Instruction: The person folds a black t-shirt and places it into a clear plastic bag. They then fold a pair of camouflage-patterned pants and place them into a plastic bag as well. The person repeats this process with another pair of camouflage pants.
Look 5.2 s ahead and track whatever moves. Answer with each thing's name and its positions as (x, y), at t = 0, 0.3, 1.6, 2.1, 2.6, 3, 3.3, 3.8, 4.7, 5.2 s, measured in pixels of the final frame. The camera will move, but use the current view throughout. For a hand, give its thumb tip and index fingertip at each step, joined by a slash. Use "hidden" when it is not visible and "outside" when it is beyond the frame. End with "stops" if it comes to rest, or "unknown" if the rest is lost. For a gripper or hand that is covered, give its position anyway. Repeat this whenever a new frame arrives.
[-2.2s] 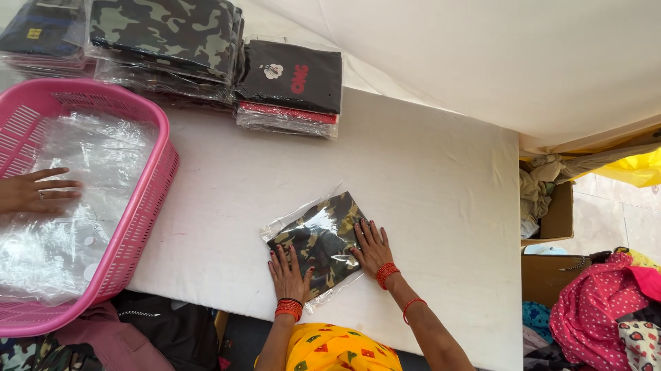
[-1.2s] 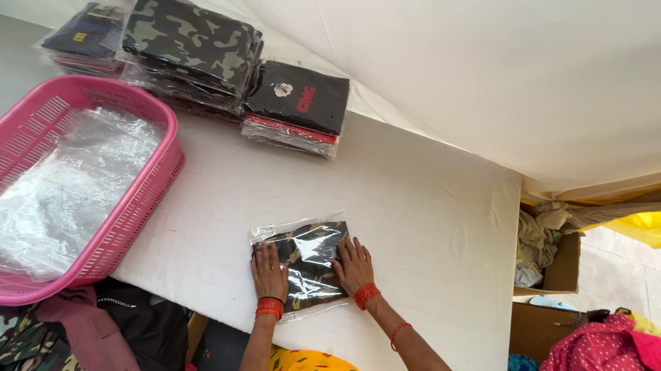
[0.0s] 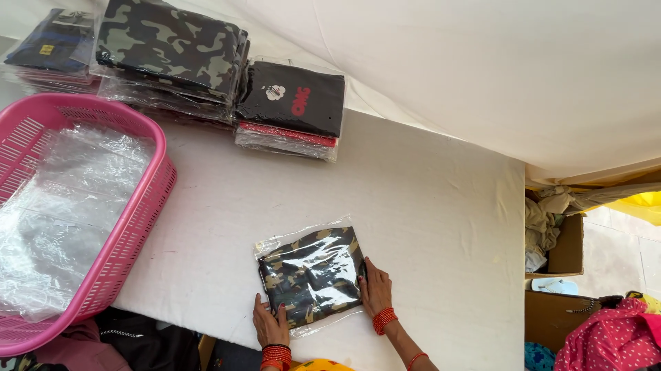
folded camouflage pants in clear plastic bag: (311, 276) (314, 285) (297, 96) (293, 107) stops
camouflage pants with drawstring and black tag: hidden hidden hidden hidden hidden hidden hidden hidden (264, 302) (371, 288)
left hand: (282, 305)/(256, 294) (275, 306)/(258, 295) (259, 106)/(257, 89) unknown
right hand: (362, 276)/(368, 257) (356, 268)/(365, 258) (334, 104)/(351, 88) (341, 222)/(351, 203) (330, 352)/(326, 337) (361, 353)/(353, 338) (369, 340)/(361, 326) (359, 333)/(361, 316) (353, 311)/(356, 306) (367, 337)/(361, 337)

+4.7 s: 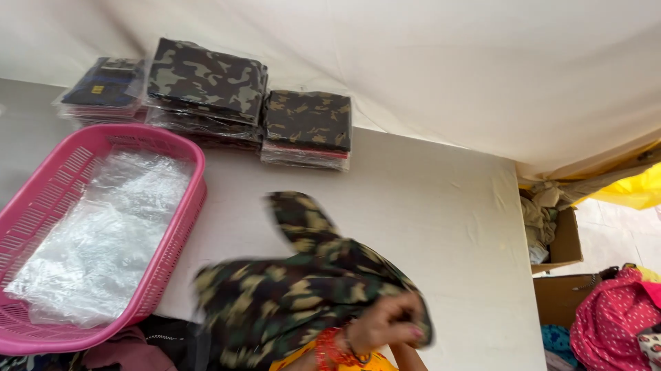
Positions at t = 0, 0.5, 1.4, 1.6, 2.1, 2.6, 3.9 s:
camouflage pants with drawstring and black tag: (308, 289) (397, 281) (383, 274) (383, 262) (386, 248) (386, 271) (359, 244)
left hand: (398, 334)/(398, 324) (337, 310)/(334, 296) (318, 280)/(319, 252) (309, 279)/(311, 242) (326, 255)/(325, 229) (359, 268)/(383, 244) (363, 214)/(368, 198)
right hand: (383, 305)/(384, 301) (400, 326)/(393, 328) (444, 225)/(437, 227) (461, 220)/(457, 224) (440, 222)/(438, 212) (380, 250)/(381, 238) (379, 264)/(373, 256)

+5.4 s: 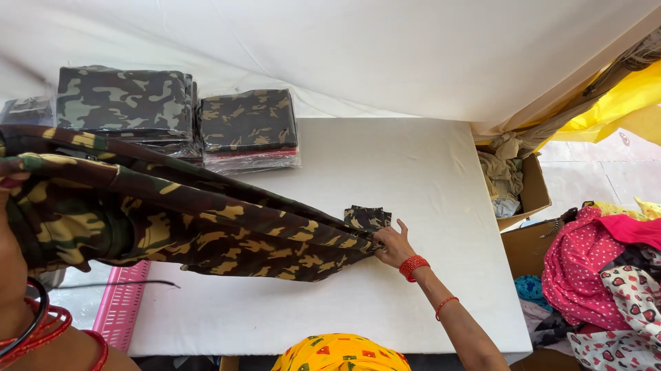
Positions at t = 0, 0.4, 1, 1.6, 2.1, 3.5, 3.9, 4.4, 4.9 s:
camouflage pants with drawstring and black tag: (212, 222) (207, 178) (303, 171) (316, 242) (315, 244) (309, 242) (314, 240) (310, 248) (304, 255)
right hand: (378, 252)/(372, 239) (374, 250)/(372, 241) (456, 182)/(452, 180) (462, 241)/(460, 243) (474, 237)/(482, 234) (447, 218)/(457, 204) (478, 268)/(496, 275) (485, 265)/(499, 265) (489, 278)/(511, 277)

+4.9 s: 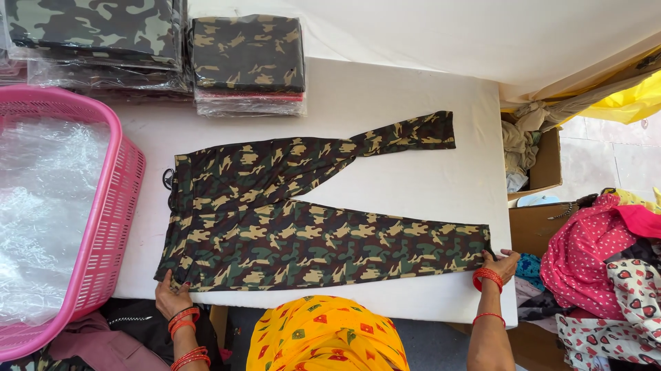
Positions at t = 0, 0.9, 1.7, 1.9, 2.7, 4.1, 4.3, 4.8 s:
camouflage pants with drawstring and black tag: (297, 213) (289, 205) (289, 205) (289, 205) (289, 205) (285, 193) (287, 205) (306, 236)
left hand: (188, 280)/(170, 268) (268, 262)/(254, 241) (211, 232)/(204, 214) (189, 224)/(180, 209) (222, 224)/(208, 206) (186, 186)/(179, 173) (166, 227)/(158, 215) (181, 278)/(180, 263)
right hand: (482, 251)/(505, 253) (478, 232)/(500, 221) (447, 244)/(473, 234) (445, 243)/(470, 233) (441, 231)/(461, 216) (434, 108)/(433, 104) (446, 115)/(448, 109) (474, 256)/(476, 249)

